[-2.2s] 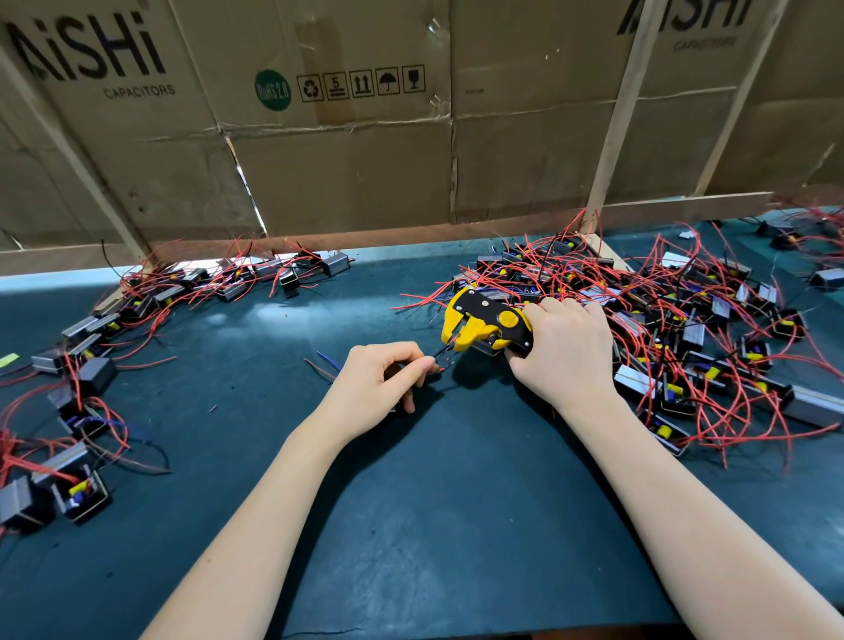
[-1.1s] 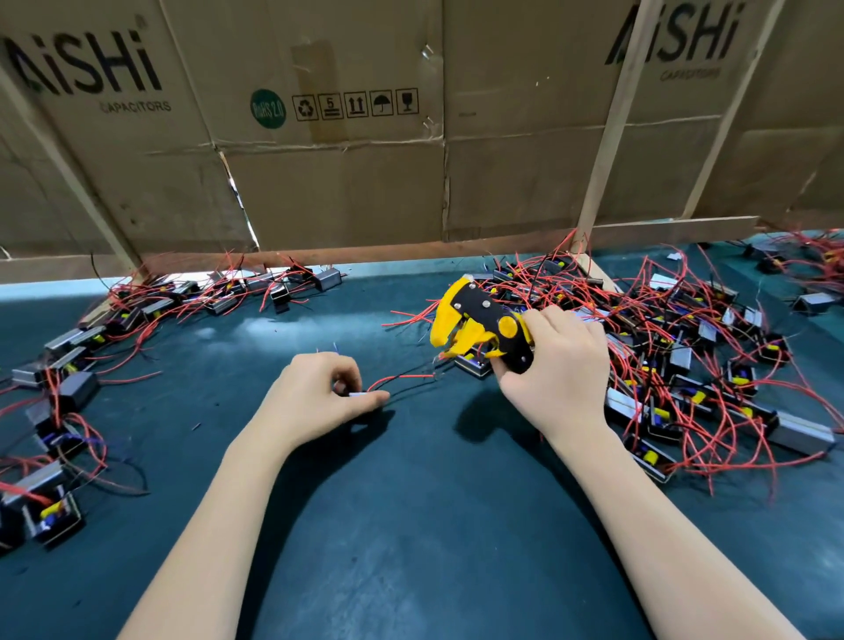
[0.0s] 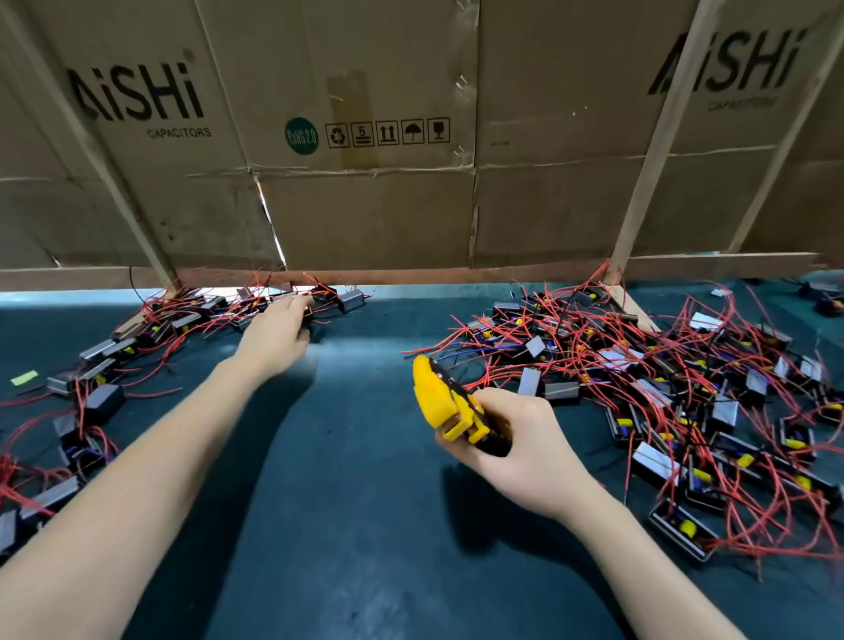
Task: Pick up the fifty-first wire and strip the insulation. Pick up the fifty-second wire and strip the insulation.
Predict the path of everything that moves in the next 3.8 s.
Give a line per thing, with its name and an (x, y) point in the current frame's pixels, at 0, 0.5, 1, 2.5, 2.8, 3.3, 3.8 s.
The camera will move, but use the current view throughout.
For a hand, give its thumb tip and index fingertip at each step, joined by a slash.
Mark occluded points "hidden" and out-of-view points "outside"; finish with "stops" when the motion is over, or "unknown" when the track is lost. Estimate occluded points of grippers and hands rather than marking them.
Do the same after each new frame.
yellow and black wire stripper: (455, 406) (433, 430) (505, 343) (574, 342) (527, 358) (514, 360) (509, 362)
small black module with wires: hidden hidden (337, 378) (394, 445) (396, 450) (385, 440) (410, 455)
small black module with wires: hidden hidden (317, 293) (326, 357) stops
black module with blue wire: (351, 300) (351, 300) (370, 314) (362, 322) stops
left hand: (300, 332)/(305, 302) (313, 322)/(307, 309) (312, 315)/(312, 285) (396, 424)/(404, 404) (406, 427)/(403, 416) (404, 396)/(406, 409) (425, 398)/(428, 414)
right hand: (441, 434)/(478, 443) (431, 447)/(472, 445) (481, 368)/(491, 383) (534, 360)/(552, 377) (541, 382)/(570, 382) (529, 394)/(567, 386) (527, 397)/(566, 382)

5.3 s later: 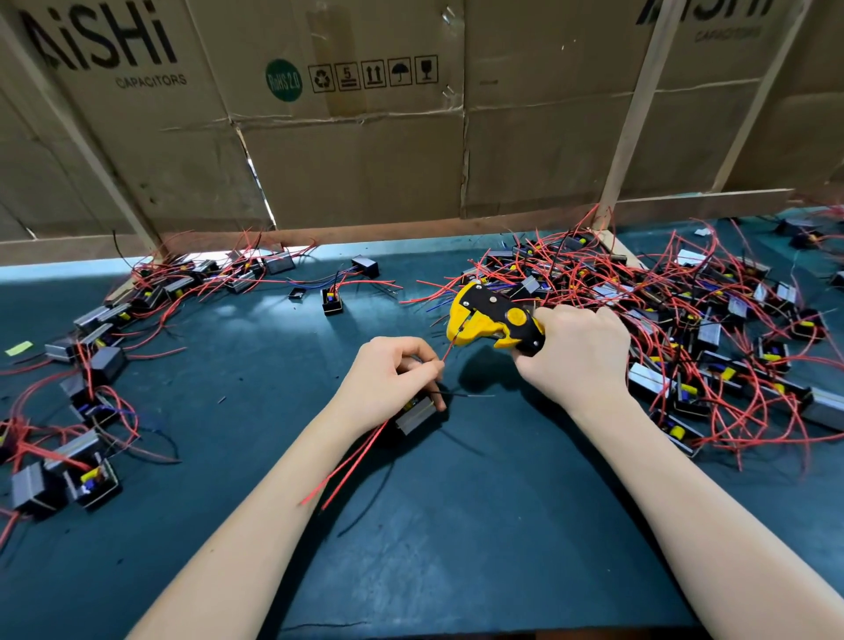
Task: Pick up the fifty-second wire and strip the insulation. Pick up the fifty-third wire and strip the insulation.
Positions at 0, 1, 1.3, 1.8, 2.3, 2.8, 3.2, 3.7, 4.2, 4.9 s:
yellow and black wire stripper: (491, 318) (515, 310) (514, 312) (508, 314) (502, 314) (499, 315) (521, 298) (505, 297) (490, 306) (513, 291)
small black module with wires: (417, 413) (405, 422) (401, 402) (403, 368) (408, 374) (409, 379) (440, 355) (459, 333) stops
left hand: (440, 366)/(438, 384) (438, 439)/(434, 431) (439, 429)/(436, 425) (425, 335)/(430, 342) (429, 340)/(431, 351) (433, 349)/(432, 357) (413, 339)/(415, 311) (347, 328)/(335, 300) (345, 326)/(325, 290) (334, 327)/(334, 286)
right hand: (509, 343)/(544, 347) (527, 334)/(561, 333) (526, 336)/(561, 336) (523, 340)/(556, 334) (514, 338)/(547, 338) (510, 334)/(546, 344) (526, 322)/(564, 332) (478, 330)/(477, 355) (476, 333)/(471, 357) (492, 311)/(481, 345)

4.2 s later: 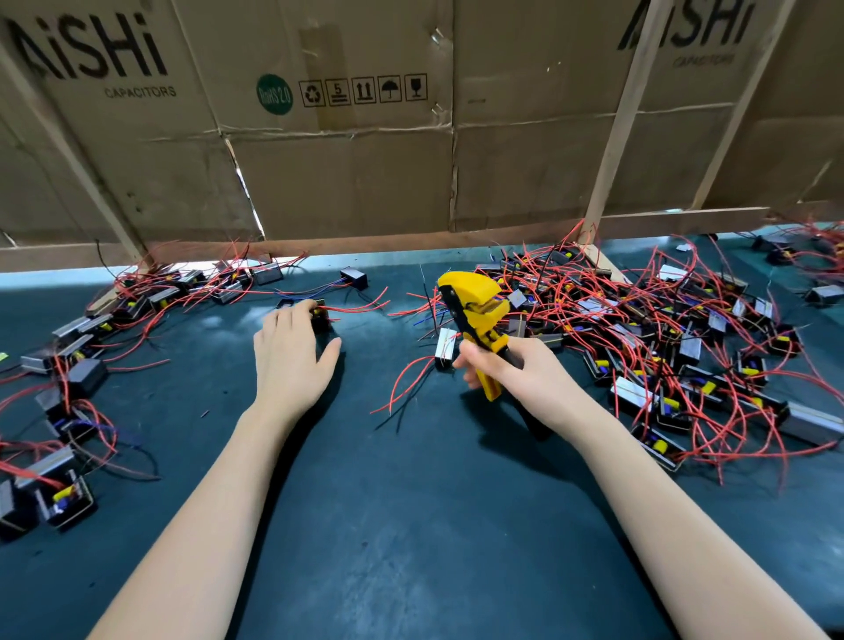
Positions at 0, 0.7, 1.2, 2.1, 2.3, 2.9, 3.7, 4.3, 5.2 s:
yellow and black wire stripper: (476, 321) (498, 306) (506, 302) (508, 311) (544, 288) (514, 310) (475, 344) (473, 342) (491, 335)
small black module with wires: (319, 318) (323, 320) (324, 327) (403, 403) (402, 411) (411, 423) (414, 406) (412, 403) (408, 420)
left hand: (332, 338)/(313, 302) (321, 340)/(322, 299) (324, 333)/(322, 320) (404, 364)/(404, 361) (404, 374)/(404, 364) (425, 407)/(426, 404) (431, 382)/(430, 388) (431, 380)/(430, 390) (435, 403)/(432, 409)
right hand: (462, 348)/(458, 371) (478, 326)/(468, 359) (481, 319)/(467, 359) (485, 334)/(513, 353) (519, 310)/(542, 339) (510, 332)/(550, 342) (502, 361)/(536, 336) (498, 360)/(531, 338) (505, 352)/(544, 334)

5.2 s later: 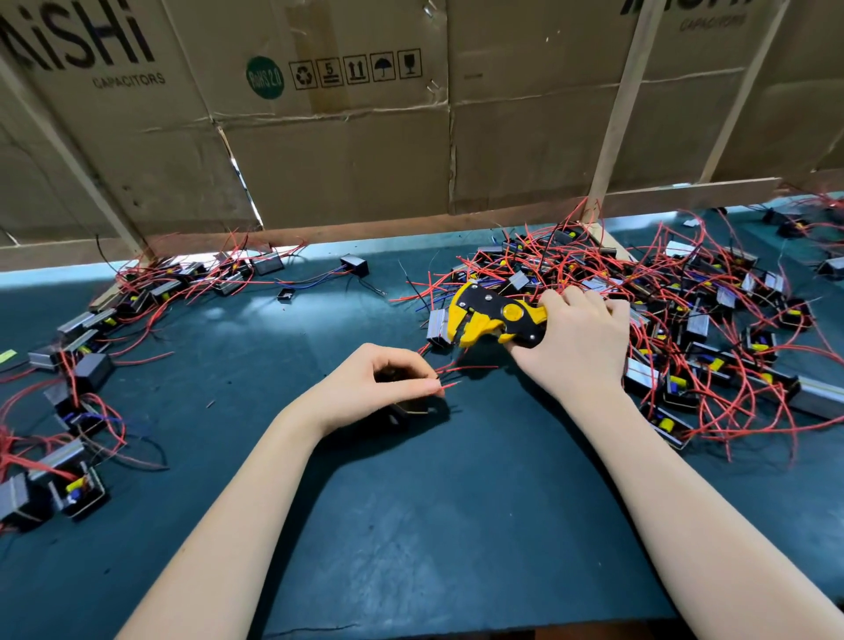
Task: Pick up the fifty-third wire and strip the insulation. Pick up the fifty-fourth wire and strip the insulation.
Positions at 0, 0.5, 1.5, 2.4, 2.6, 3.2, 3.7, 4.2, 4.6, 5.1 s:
yellow and black wire stripper: (493, 318) (479, 332) (501, 316) (492, 323) (492, 323) (494, 322) (497, 321) (502, 314) (511, 312) (503, 321)
small black module with wires: (411, 405) (415, 395) (434, 369) (427, 354) (427, 354) (427, 354) (427, 354) (427, 354) hidden hidden
small black module with wires: hidden hidden hidden (137, 341) (209, 340) (334, 345) (286, 264) (413, 392) (431, 391) (437, 401)
black module with red and blue wires: (84, 420) (84, 420) (84, 420) hidden hidden (196, 379) stops
left hand: (438, 387)/(435, 394) (435, 371)/(429, 376) (425, 356)/(435, 334) (175, 366)/(130, 360) (223, 350)/(197, 335) (331, 338)/(316, 345) (280, 280)/(278, 280) (422, 372)/(408, 362) (443, 368)/(445, 371) (449, 367)/(450, 380)
right hand: (509, 335)/(547, 316) (504, 348)/(532, 325) (507, 335)/(547, 319) (494, 340)/(534, 331) (493, 340)/(533, 334) (493, 341)/(535, 334) (497, 339)/(536, 331) (505, 333)/(544, 330) (525, 333)/(561, 317) (527, 339)/(558, 323)

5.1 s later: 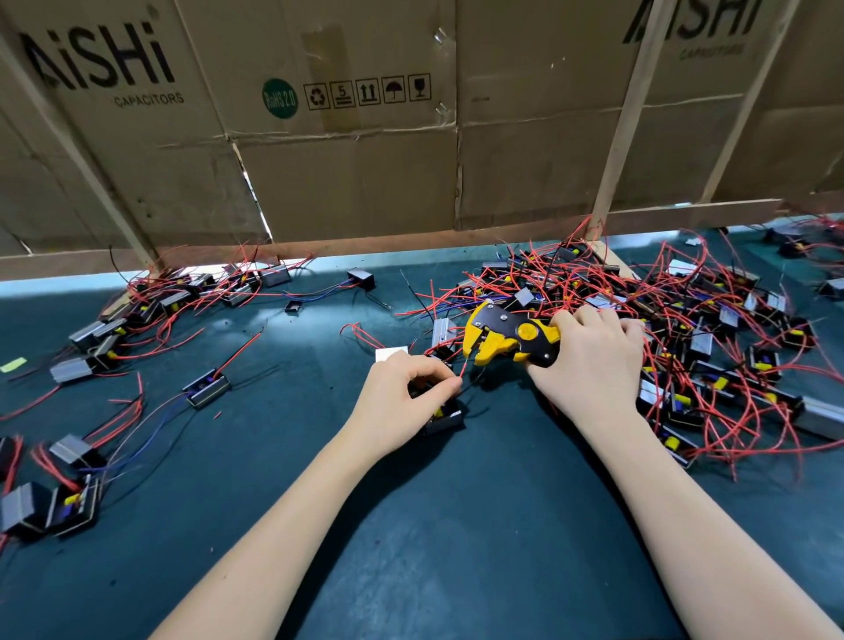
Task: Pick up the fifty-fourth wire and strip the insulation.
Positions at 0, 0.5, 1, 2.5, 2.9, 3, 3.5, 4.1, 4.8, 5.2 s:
yellow and black wire stripper: (508, 337) (505, 335) (503, 340) (506, 341) (501, 350) (498, 351) (500, 351) (524, 314) (409, 431) (476, 336)
small black module with wires: (443, 416) (445, 419) (444, 417) (423, 390) (421, 390) (421, 390) (418, 391) (496, 386) (496, 386) (423, 405)
small black module with wires: (392, 355) (392, 355) (392, 355) (392, 355) (392, 355) (392, 355) (392, 355) (402, 362) (343, 309) (364, 325)
left hand: (455, 381)/(456, 395) (460, 385)/(461, 395) (459, 383)/(457, 396) (455, 388)/(455, 392) (455, 387)/(453, 391) (454, 387)/(452, 391) (453, 388)/(451, 392) (425, 361)/(432, 313) (353, 326)/(341, 295) (365, 344)/(382, 317)
right hand: (532, 355)/(563, 339) (531, 355)/(561, 330) (536, 350)/(558, 345) (532, 361)/(558, 349) (527, 367)/(551, 356) (522, 368)/(550, 358) (518, 366)/(557, 370) (530, 340)/(562, 334) (423, 437)/(428, 411) (481, 353)/(508, 351)

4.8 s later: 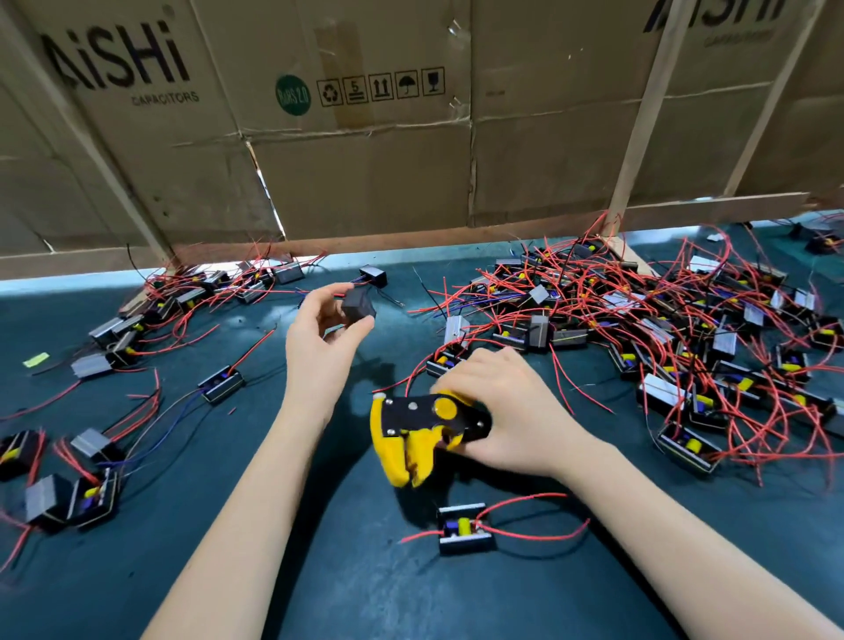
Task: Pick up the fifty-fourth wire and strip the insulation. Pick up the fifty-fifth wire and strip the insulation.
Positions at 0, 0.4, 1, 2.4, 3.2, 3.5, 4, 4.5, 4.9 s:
yellow and black wire stripper: (422, 429) (490, 334) (513, 315) (586, 287) (526, 303) (507, 332) (487, 333) (474, 347) (471, 348)
small black module with wires: (464, 528) (436, 403) hidden hidden hidden hidden hidden hidden hidden
small black module with wires: (356, 306) (377, 322) (433, 388) (389, 371) (385, 367) (394, 370) (400, 370) stops
left hand: (366, 324)/(354, 291) (378, 342)/(395, 314) (466, 407)/(453, 378) (411, 391)/(408, 376) (416, 369)/(417, 376) (419, 378)/(419, 376) (424, 384)/(425, 385) (427, 382)/(427, 383) (430, 381)/(425, 382)
right hand: (436, 436)/(441, 409) (495, 351)/(522, 350) (518, 337)/(554, 354) (541, 296)/(546, 326) (488, 339)/(523, 370) (516, 358)/(558, 348) (536, 360)/(552, 330) (510, 367)/(537, 347) (510, 364)/(534, 353)

